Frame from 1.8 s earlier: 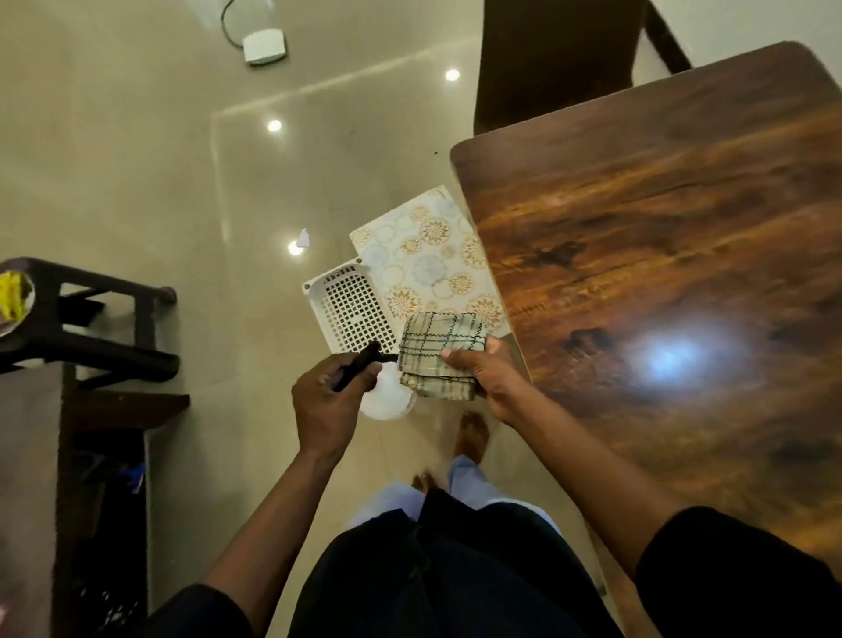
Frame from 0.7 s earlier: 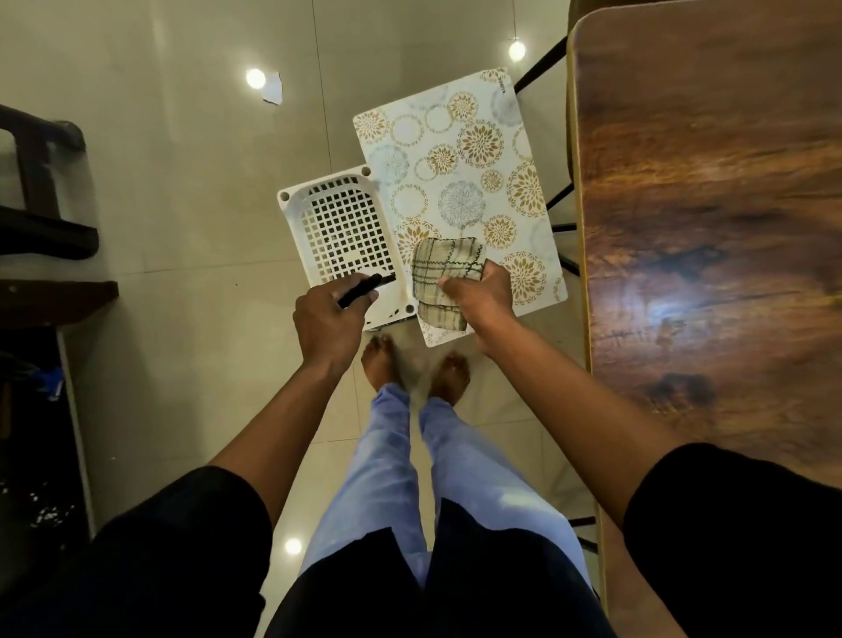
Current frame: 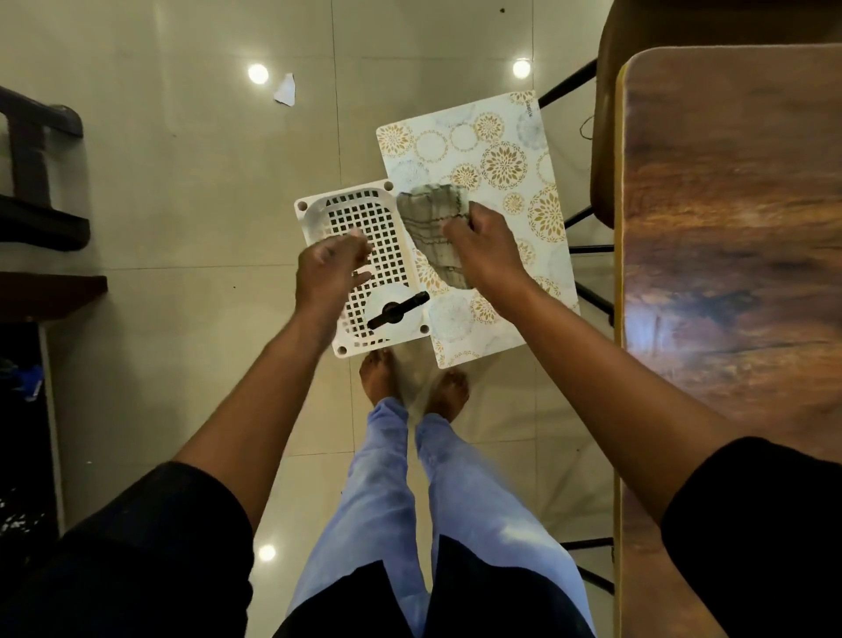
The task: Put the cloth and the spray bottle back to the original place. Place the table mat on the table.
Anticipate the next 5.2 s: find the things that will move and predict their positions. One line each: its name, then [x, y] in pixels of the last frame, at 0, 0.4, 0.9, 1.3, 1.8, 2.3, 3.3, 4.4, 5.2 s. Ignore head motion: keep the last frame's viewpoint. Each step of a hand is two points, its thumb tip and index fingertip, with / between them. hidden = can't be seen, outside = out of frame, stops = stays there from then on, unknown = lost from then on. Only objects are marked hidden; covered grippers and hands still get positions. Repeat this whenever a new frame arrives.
checked cloth: [435, 229] [349, 217] [359, 233] [355, 237] [346, 236] stops
white floral table mat: [476, 217] [476, 217] [476, 217] [476, 217] [476, 217] [476, 217] [495, 234] [468, 149] [526, 215]
left hand: [358, 234]/[370, 248] [336, 218]/[350, 212] [348, 247]/[340, 233] [332, 245]/[321, 220] [402, 220]/[409, 191] [470, 370]/[477, 379] [456, 350]/[465, 344] [444, 150]/[415, 63] [383, 281]/[401, 248]
right hand: [448, 224]/[436, 229] [385, 233]/[356, 227] [395, 236]/[379, 219] [388, 234]/[377, 223] [461, 253]/[458, 238] [504, 351]/[507, 341] [505, 357]/[518, 343] [603, 369]/[606, 329] [761, 567]/[791, 518]

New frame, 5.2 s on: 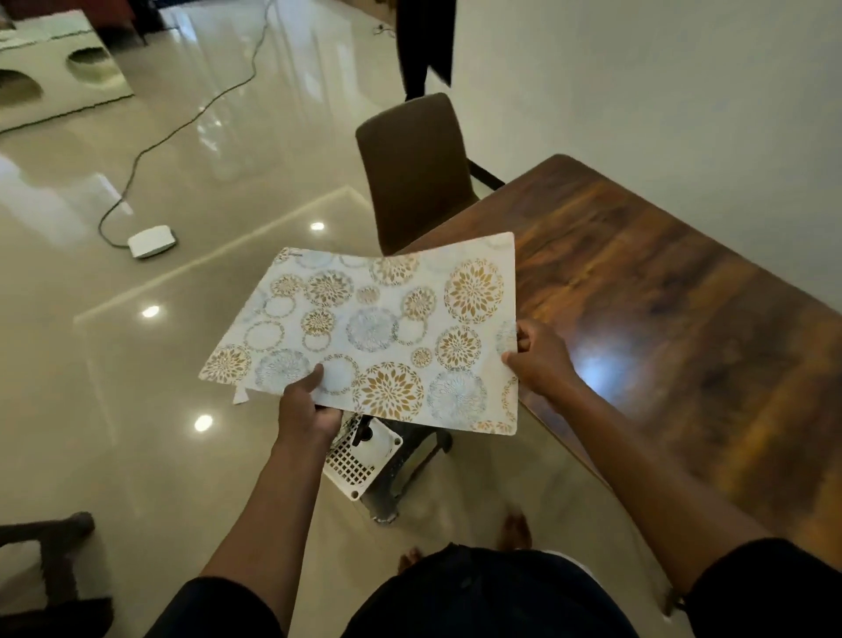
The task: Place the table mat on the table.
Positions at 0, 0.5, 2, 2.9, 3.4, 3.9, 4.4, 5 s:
white floral table mat: [372, 329] [510, 307] outside outside outside outside outside outside
white floral table mat: hidden hidden hidden outside [831, 407] outside [831, 433] outside
left hand: [322, 372]/[326, 365] [466, 348]/[470, 339] [786, 428]/[800, 423] [772, 367]/[773, 370] [761, 357]/[764, 354] [792, 390]/[814, 389] [766, 389]/[760, 381] [780, 396]/[786, 389]
right hand: [509, 356]/[500, 336] [659, 401]/[663, 383] outside outside outside outside outside outside

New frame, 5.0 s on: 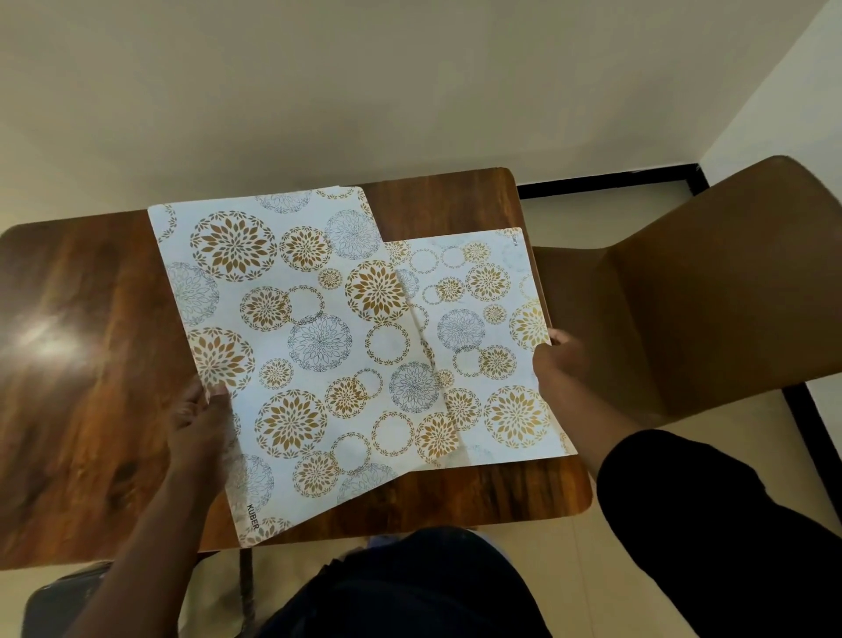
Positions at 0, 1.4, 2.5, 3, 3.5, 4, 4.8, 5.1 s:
white floral table mat: [463, 334] [463, 334] [387, 269] stops
white floral table mat: [320, 345] [321, 354] [308, 356] [208, 390] [108, 420] [70, 381] outside outside
left hand: [219, 388]/[229, 370] [219, 397]/[229, 382] [206, 406]/[219, 391] [97, 436]/[118, 421] outside/[10, 454] outside outside outside
right hand: [545, 351]/[539, 332] [543, 350]/[557, 334] [421, 318]/[438, 301] [306, 376]/[305, 360] [209, 405]/[209, 385] [165, 367]/[147, 354] [64, 363]/[56, 349] [55, 366]/[57, 352]

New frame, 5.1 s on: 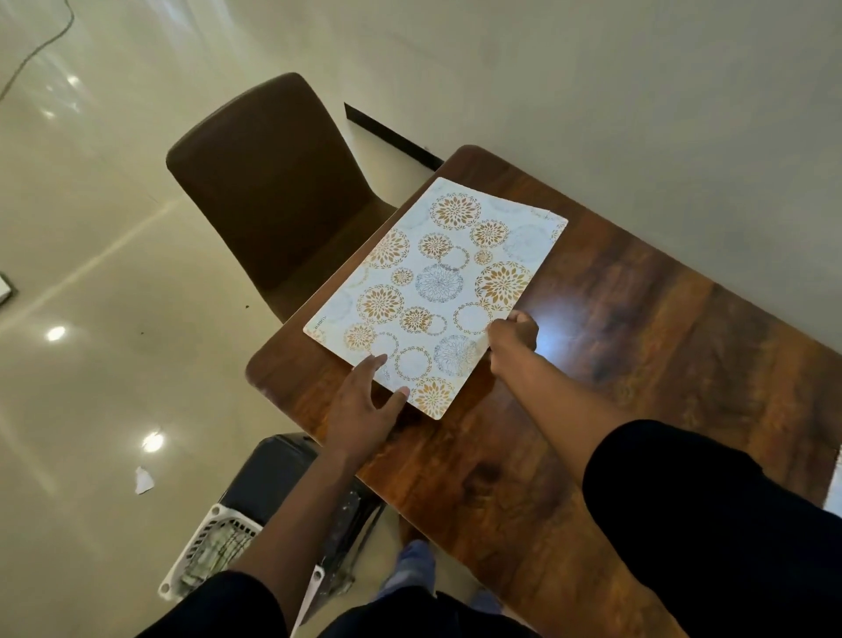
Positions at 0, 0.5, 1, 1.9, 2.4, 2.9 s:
left hand: [405, 385]/[383, 355] [424, 415]/[374, 356] [417, 419]/[375, 357] stops
right hand: [496, 331]/[501, 316] [485, 341]/[504, 320] [480, 344]/[501, 306] [471, 341]/[506, 314] [468, 346]/[504, 314] [468, 347]/[503, 317]

